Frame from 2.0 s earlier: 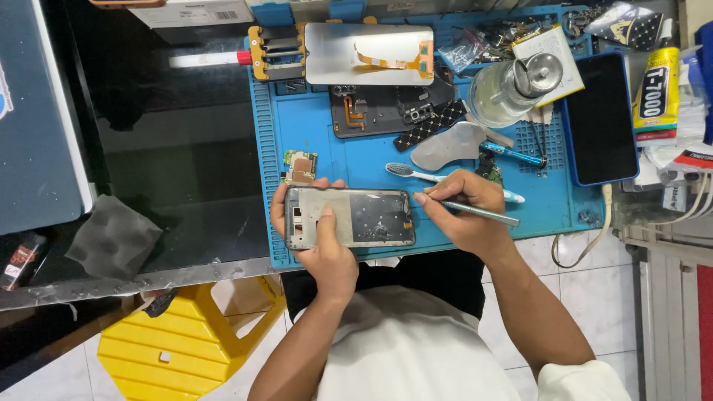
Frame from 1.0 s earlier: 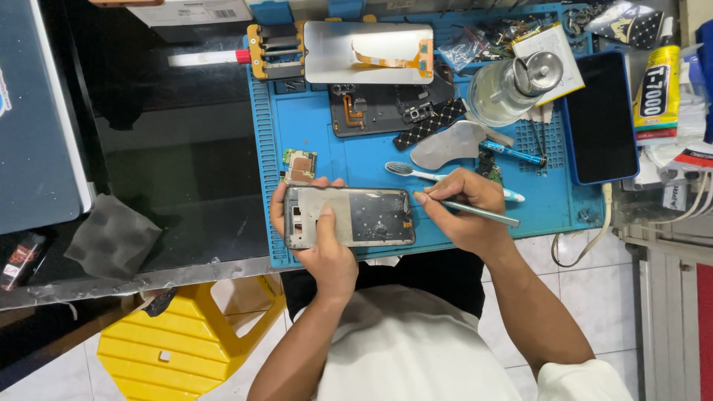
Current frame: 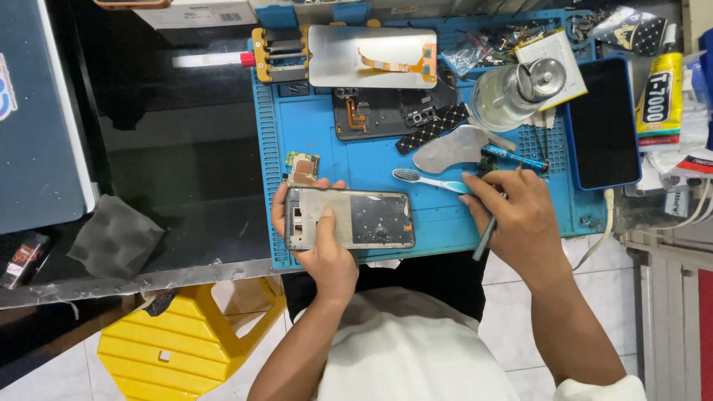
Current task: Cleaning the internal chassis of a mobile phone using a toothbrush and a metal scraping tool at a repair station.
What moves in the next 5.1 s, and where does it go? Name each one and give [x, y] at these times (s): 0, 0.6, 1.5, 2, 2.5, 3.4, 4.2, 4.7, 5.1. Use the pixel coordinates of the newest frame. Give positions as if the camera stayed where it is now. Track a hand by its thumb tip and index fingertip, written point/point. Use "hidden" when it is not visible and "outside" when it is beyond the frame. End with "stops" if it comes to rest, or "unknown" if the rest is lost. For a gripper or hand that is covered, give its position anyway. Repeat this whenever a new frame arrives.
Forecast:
grey and black phone chassis: [350, 219] [349, 219] [349, 220] [349, 221] [348, 221] [344, 220] [349, 204] stops
blue and white toothbrush: [459, 186] [462, 197] [470, 198] [461, 196] [466, 199] [470, 167] stops
metal scraping knife: [491, 226] [491, 235] [495, 238] [482, 234] [489, 239] [512, 242] [481, 226] [477, 225] [468, 230]
left hand: [330, 210]/[283, 187] [326, 211]/[279, 190] [327, 211]/[279, 191] [328, 212]/[280, 192] [328, 214]/[279, 195] [328, 217]/[267, 199] [338, 217]/[279, 181] [345, 215]/[289, 186] [344, 215]/[289, 185]
right hand: [469, 192]/[466, 182] [479, 200]/[470, 205] [491, 203]/[482, 212] [475, 200]/[468, 209] [484, 202]/[478, 214] [510, 233]/[463, 215] [438, 207]/[448, 210] [435, 202]/[451, 214] [427, 206]/[441, 218]

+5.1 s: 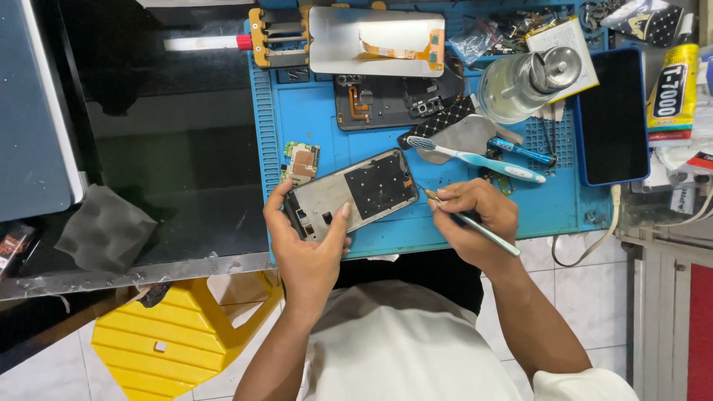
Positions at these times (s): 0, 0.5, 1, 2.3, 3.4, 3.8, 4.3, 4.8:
metal scraping knife: [472, 224] [461, 231] [458, 243] [450, 241] [453, 238] [453, 238] [457, 244] [456, 237]
right hand: [431, 199]/[445, 212] [427, 200]/[437, 218] [430, 208]/[439, 228] [425, 206]/[434, 228] [423, 204]/[433, 223] [425, 204]/[434, 223] [428, 209]/[440, 232] [424, 202]/[436, 222]

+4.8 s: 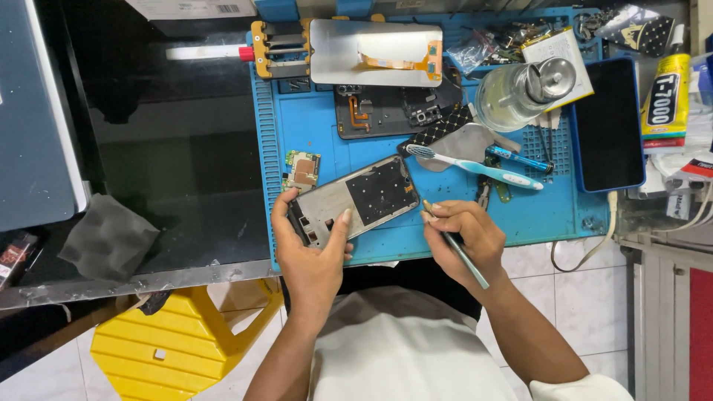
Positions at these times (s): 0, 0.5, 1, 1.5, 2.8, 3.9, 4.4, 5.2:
right hand: [423, 210]/[435, 230] [427, 212]/[440, 233] [423, 207]/[436, 228] [427, 209]/[440, 231] [431, 218]/[445, 243] [430, 213]/[442, 235] stops

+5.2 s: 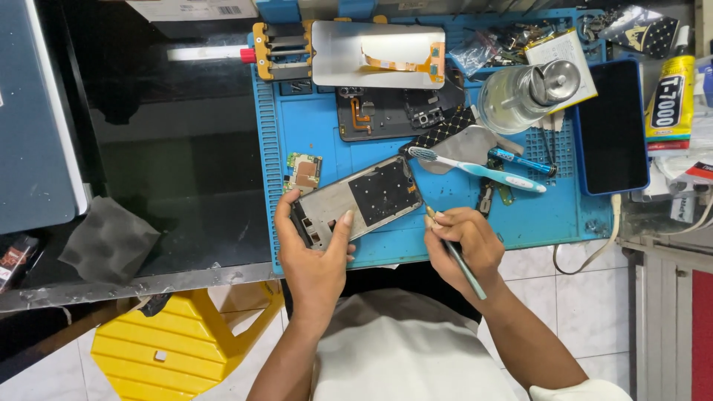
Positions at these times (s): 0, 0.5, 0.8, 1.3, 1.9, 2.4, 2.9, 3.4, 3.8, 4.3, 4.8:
grey and black phone chassis: [355, 204] [356, 203] [356, 204] [356, 202] [356, 203] [360, 210] [372, 233] stops
metal scraping knife: [456, 253] [451, 244] [454, 247] [455, 247] [461, 255] [462, 247] [473, 236] [477, 230] stops
left hand: [348, 215]/[296, 188] [348, 216]/[297, 188] [348, 216]/[297, 189] [349, 214]/[296, 187] [348, 214]/[293, 187] [360, 228]/[303, 211] [360, 246]/[339, 206] [370, 245]/[361, 195] [369, 241]/[359, 194] stops
right hand: [431, 216]/[442, 241] [428, 211]/[438, 233] [429, 215]/[442, 238] [430, 213]/[441, 234] [433, 219]/[445, 243] [434, 210]/[446, 232] [438, 205]/[451, 220] stops

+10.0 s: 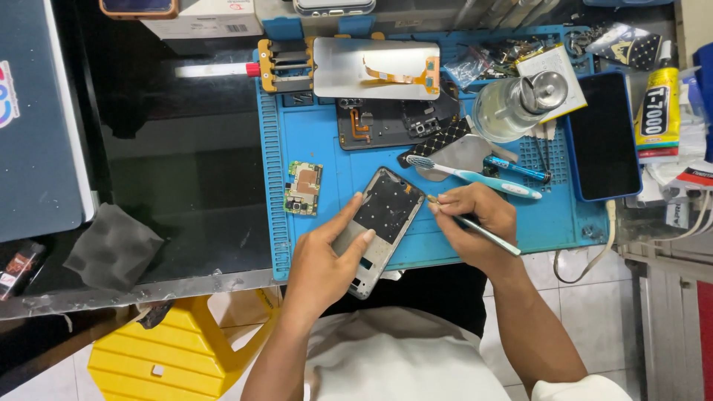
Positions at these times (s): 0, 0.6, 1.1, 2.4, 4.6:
metal scraping knife: [472, 225] [475, 231] [470, 231] [470, 233] [461, 233]

